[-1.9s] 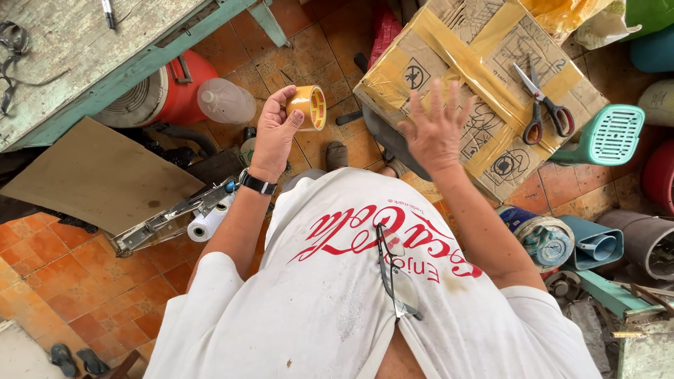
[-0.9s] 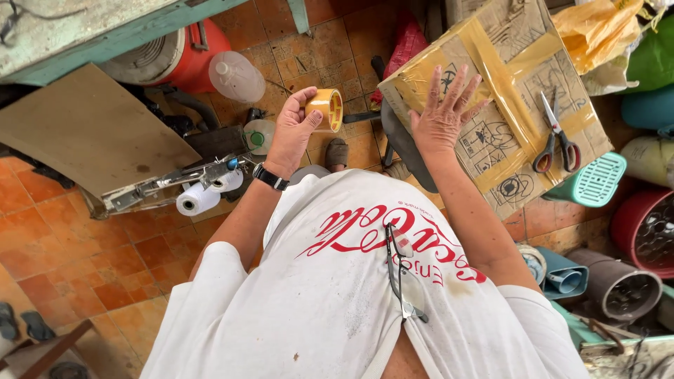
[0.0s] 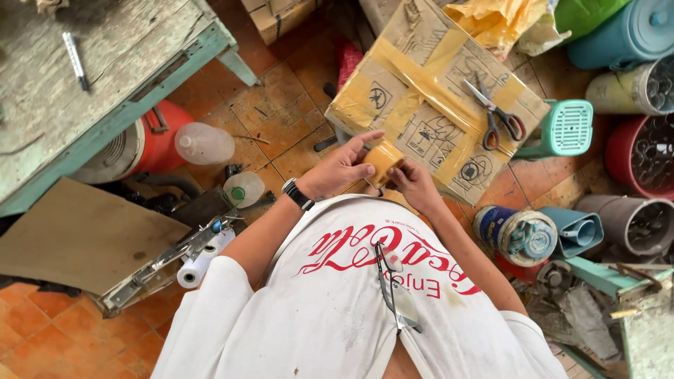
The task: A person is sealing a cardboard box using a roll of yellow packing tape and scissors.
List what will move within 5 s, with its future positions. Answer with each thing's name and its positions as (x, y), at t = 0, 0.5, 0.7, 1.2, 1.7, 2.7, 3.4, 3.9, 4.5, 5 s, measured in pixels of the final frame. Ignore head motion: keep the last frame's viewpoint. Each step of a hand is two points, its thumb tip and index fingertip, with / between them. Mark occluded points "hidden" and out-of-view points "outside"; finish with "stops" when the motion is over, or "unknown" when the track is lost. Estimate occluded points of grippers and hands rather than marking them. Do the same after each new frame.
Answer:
roll of yellow packing tape: (382, 163) (469, 170) (481, 176) (510, 146) (485, 144) (503, 130) (505, 125) (507, 128) (505, 128) (510, 115)
taped cardboard box: (435, 97) (451, 97) (455, 96) (441, 91) (428, 97) (430, 96) (424, 92) (435, 97) (431, 96) (425, 99)
left hand: (379, 171)/(384, 131) (357, 97)/(350, 74) (355, 102)/(350, 82) (380, 165)/(362, 134) (339, 71)/(333, 50) (365, 86)/(353, 72) (357, 90)/(350, 78) (417, 159)/(412, 123) (375, 160)/(371, 122) (561, 176)/(588, 168)
right hand: (388, 167)/(386, 172) (476, 167)/(462, 164) (478, 168)/(473, 161) (472, 154)/(476, 143) (486, 138)/(490, 132) (488, 131)/(482, 134) (492, 127)/(483, 131) (501, 123)/(494, 126) (499, 123)/(494, 124) (505, 127)/(494, 125)

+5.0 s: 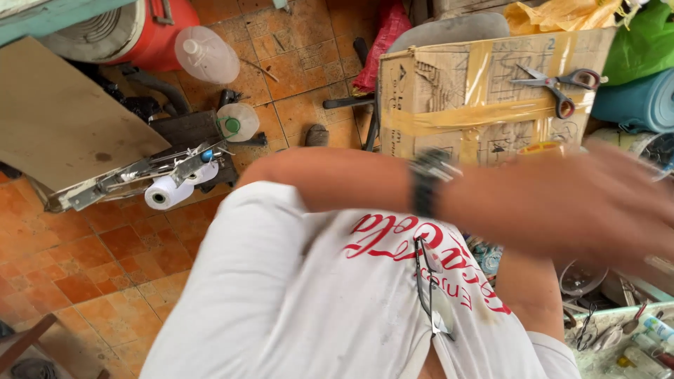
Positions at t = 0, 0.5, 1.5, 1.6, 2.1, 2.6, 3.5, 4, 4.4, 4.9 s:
roll of yellow packing tape: (542, 148) (543, 157) (471, 149) (464, 146) (452, 144) (437, 145) (429, 139) (425, 138) (434, 139) (424, 154)
left hand: (645, 254)/outside (577, 331)/(620, 330) (394, 148)/(398, 143) (396, 143)/(401, 139) (415, 149)/(417, 116) (421, 153)/(427, 119) (418, 150)/(425, 144) (410, 143)/(418, 160) (412, 129)/(410, 115) (419, 159)/(411, 152)
right hand: (533, 157)/(523, 152) (529, 156)/(522, 153) (483, 158)/(498, 128) (475, 152)/(489, 128) (447, 159)/(481, 134) (425, 174)/(474, 120) (429, 169)/(445, 140) (429, 157)/(435, 139) (433, 158)/(439, 150) (414, 170)/(419, 163)

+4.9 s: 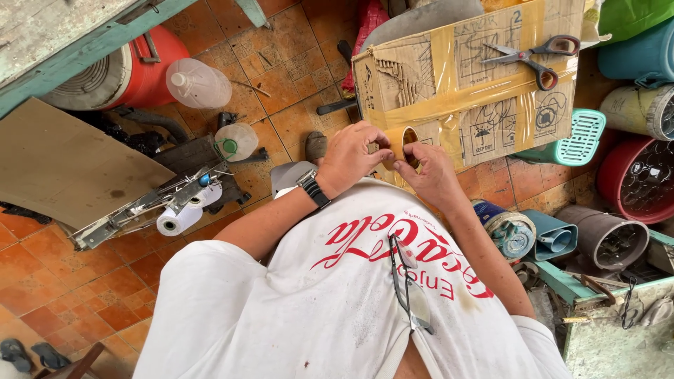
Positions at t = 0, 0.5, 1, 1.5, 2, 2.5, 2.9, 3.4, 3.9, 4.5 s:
roll of yellow packing tape: (400, 146) (399, 138) (399, 135) (394, 160) (392, 150) (397, 153) (401, 153) (407, 151) (403, 139) (398, 132)
left hand: (396, 151)/(387, 145) (394, 152)/(382, 136) (389, 146)/(390, 147) (389, 134)/(401, 138) (392, 163)/(393, 116) (402, 168)/(404, 111) (406, 175)/(408, 107) (405, 173)/(413, 111) (407, 171)/(390, 94) (395, 154)/(388, 107)
right hand: (393, 163)/(397, 156) (400, 160)/(403, 154) (407, 161)/(416, 140) (409, 163)/(410, 148) (405, 159)/(405, 148) (410, 163)/(409, 153) (414, 164)/(413, 154) (409, 165)/(408, 148) (410, 165)/(410, 149) (400, 153)/(397, 138)

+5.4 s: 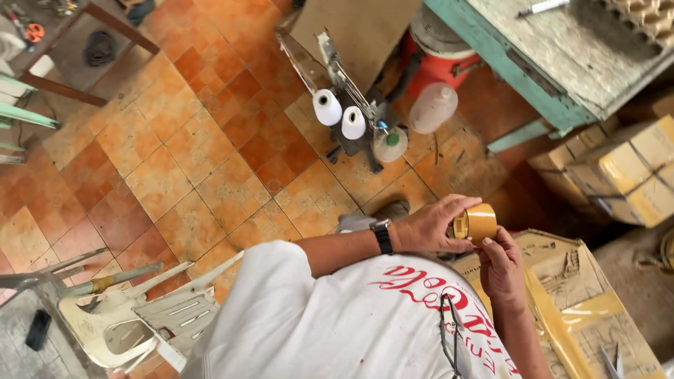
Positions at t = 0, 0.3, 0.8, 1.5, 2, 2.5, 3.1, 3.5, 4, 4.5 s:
roll of yellow packing tape: (476, 224) (462, 222) (463, 221) (504, 265) (520, 284) (516, 286) (515, 292) (515, 294) (520, 301) (520, 320)
left hand: (476, 246)/(484, 195) (459, 249)/(467, 199) (463, 255)/(467, 207) (481, 288)/(505, 233) (496, 304)/(530, 252) (496, 306)/(526, 257) (496, 312)/(529, 266) (498, 313)/(531, 267) (499, 316)/(538, 275) (512, 323)/(551, 300)
right hand: (485, 242)/(480, 227) (474, 234)/(468, 219) (470, 235)/(467, 220) (496, 285)/(504, 259) (519, 299)/(517, 280) (520, 305)/(514, 282) (522, 315)/(515, 289) (523, 315)/(515, 292) (521, 315)/(518, 297) (538, 322)/(548, 301)

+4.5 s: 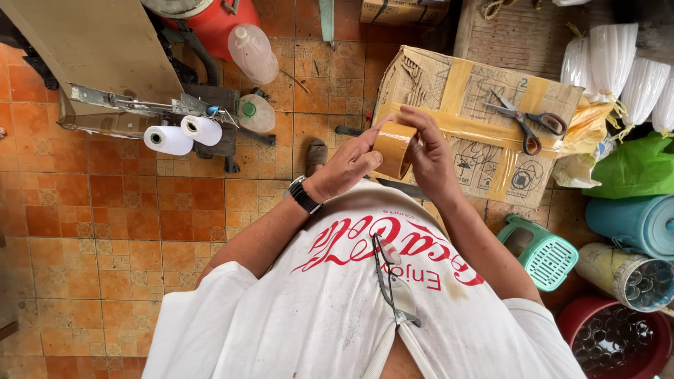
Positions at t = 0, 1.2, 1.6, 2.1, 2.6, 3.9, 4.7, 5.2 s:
roll of yellow packing tape: (394, 149) (408, 138) (407, 142) (406, 140) (410, 131) (397, 127) (418, 153) (411, 139)
left hand: (384, 160)/(398, 113) (389, 144)/(392, 133) (384, 139)/(381, 142) (379, 142)/(374, 145) (381, 141)/(381, 133) (381, 144)/(383, 130) (411, 148)/(409, 148) (410, 115)/(406, 116)
right hand: (410, 137)/(397, 116) (400, 155)/(412, 151) (395, 161)/(405, 159) (395, 160)/(402, 157) (399, 151)/(408, 147) (387, 146)/(393, 142) (413, 162)/(416, 155) (408, 149)/(411, 155)

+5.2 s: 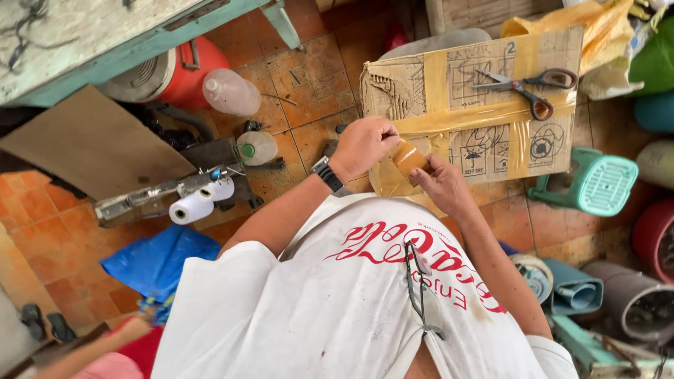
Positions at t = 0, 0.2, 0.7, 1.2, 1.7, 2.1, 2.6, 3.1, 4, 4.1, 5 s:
roll of yellow packing tape: (409, 161) (403, 148) (398, 110) (405, 135) (396, 128) (395, 127) (394, 129) (392, 129) (396, 152) (398, 155) (407, 197)
left hand: (398, 139)/(395, 141) (395, 117)/(390, 118) (395, 54)/(390, 61) (388, 36)/(381, 44) (380, 38)/(377, 44) (380, 37)/(377, 43) (381, 49)/(376, 53) (383, 43)/(385, 50) (377, 129)/(398, 78) (377, 127)/(396, 80) (368, 156)/(401, 113)
right hand: (409, 171)/(415, 174) (398, 151)/(408, 161) (404, 109)/(394, 119) (419, 127)/(408, 142) (404, 129)/(398, 130) (404, 129)/(398, 129) (401, 133)/(396, 132) (398, 133)/(392, 135) (403, 149)/(406, 170) (405, 158)/(413, 177) (412, 193)/(412, 207)

